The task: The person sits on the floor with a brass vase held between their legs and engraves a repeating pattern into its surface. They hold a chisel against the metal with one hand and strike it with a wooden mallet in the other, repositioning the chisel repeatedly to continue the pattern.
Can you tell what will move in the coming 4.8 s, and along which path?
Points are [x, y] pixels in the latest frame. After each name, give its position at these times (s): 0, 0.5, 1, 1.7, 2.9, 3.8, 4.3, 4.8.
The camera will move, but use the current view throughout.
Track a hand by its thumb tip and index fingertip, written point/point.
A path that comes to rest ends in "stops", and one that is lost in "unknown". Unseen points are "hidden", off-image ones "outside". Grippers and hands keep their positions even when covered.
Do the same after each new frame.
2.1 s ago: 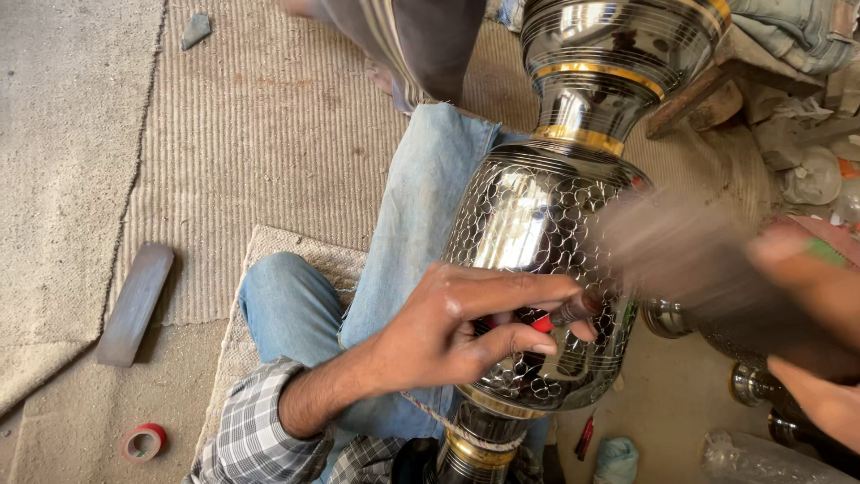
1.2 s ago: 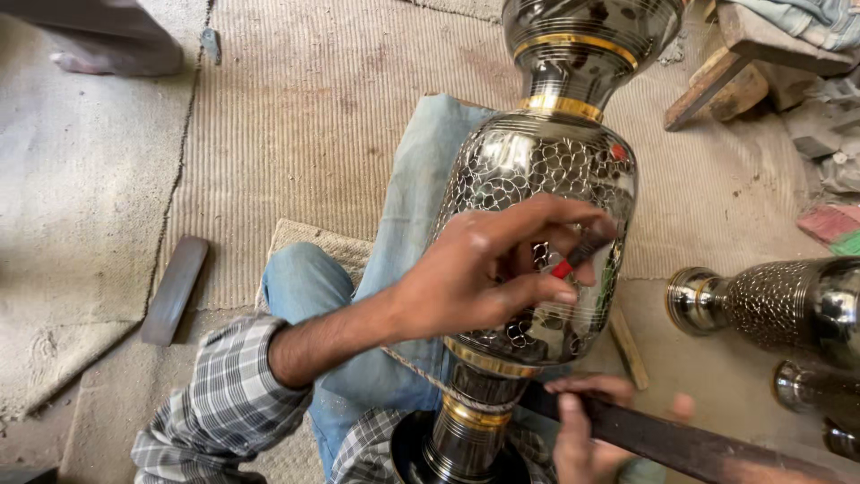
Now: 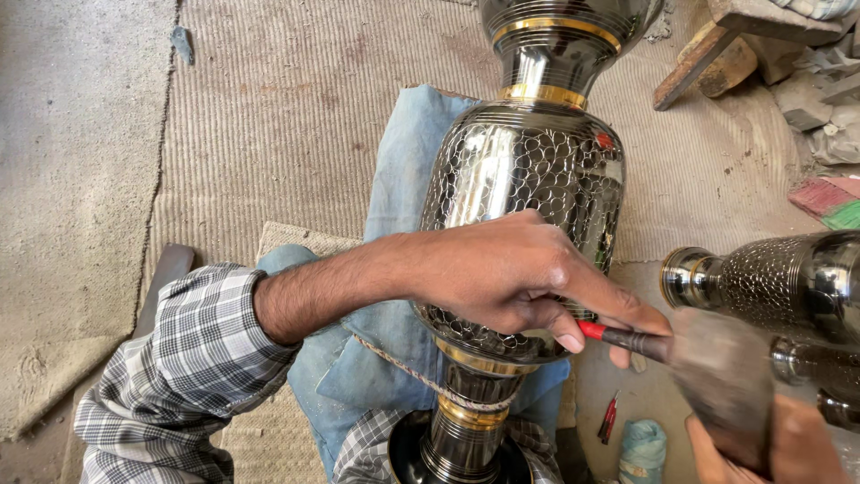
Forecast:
small chisel with red band: [618, 337] [612, 353] [595, 357] [579, 292] [553, 273] [592, 329] [576, 311] [491, 254]
dark wooden mallet: [728, 390] [779, 436] [733, 413] [807, 340] [772, 193] [786, 379] [805, 396] [798, 254]
left hand: [580, 355]/[668, 321] [565, 361]/[664, 346] [548, 352]/[653, 363] [548, 302]/[606, 264] [544, 294]/[564, 235] [506, 328]/[605, 303] [538, 315]/[602, 277] [505, 283]/[508, 225]
right hand: [715, 412]/[741, 423] [689, 412]/[717, 423] [696, 402]/[722, 421] [732, 360]/[747, 362] [749, 289]/[755, 271] [755, 381]/[781, 389] [770, 352]/[800, 355] [743, 336]/[760, 339]

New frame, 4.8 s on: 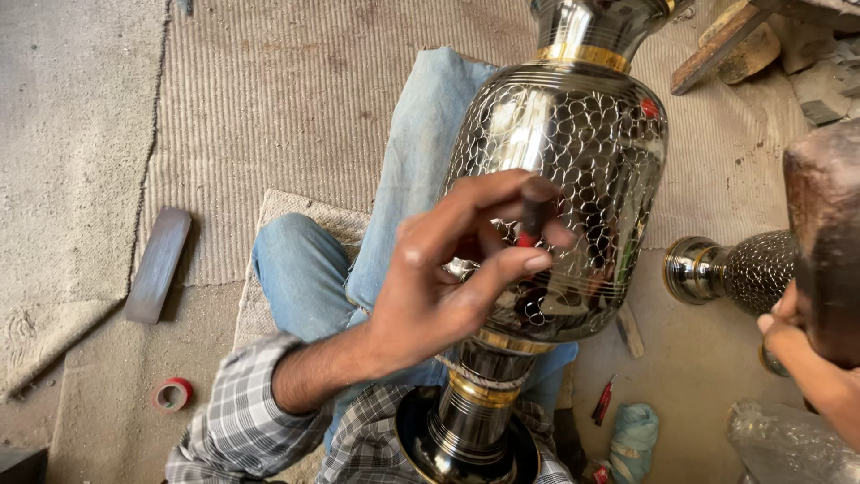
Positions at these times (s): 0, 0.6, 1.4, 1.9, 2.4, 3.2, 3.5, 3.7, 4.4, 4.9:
small chisel with red band: [532, 221] [547, 299] [536, 318] [510, 299] [533, 318] [603, 390] [571, 348] [516, 300] hidden hidden
dark wooden mallet: [826, 242] [794, 231] [718, 273] [719, 221] [709, 275] [753, 398] [806, 389] [786, 331] [622, 318] [602, 340]
left hand: [545, 253]/[555, 190] [545, 321]/[562, 272] [545, 327]/[561, 290] [526, 314]/[506, 272] [547, 323]/[559, 290] [540, 328]/[626, 376] [570, 342]/[613, 344] [526, 323]/[528, 283] [479, 315]/[456, 297] [487, 328]/[428, 295]
right hand: [760, 323]/[778, 327] [745, 323]/[740, 296] [701, 261]/[692, 221] [737, 268]/[726, 233] [730, 257]/[717, 223] [784, 419]/[776, 384] [768, 406]/[760, 372] [798, 377]/[790, 347] [735, 345]/[668, 304] [736, 352]/[596, 325]

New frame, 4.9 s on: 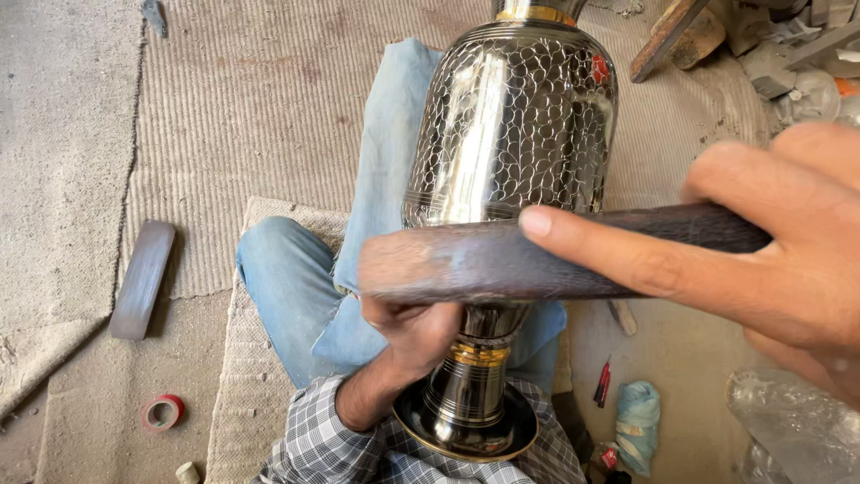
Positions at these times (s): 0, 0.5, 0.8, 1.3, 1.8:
dark wooden mallet: [571, 255] [570, 259] [593, 275] [613, 259] [646, 258]
left hand: [470, 284]/[409, 253] [481, 300]/[444, 266] [486, 312]/[480, 258] [480, 290]/[466, 263] [463, 245]/[439, 205]
right hand: [695, 252]/[561, 232] [735, 255]/[582, 231] [750, 271]/[605, 247] [762, 278]/[618, 242] [761, 282]/[690, 257]

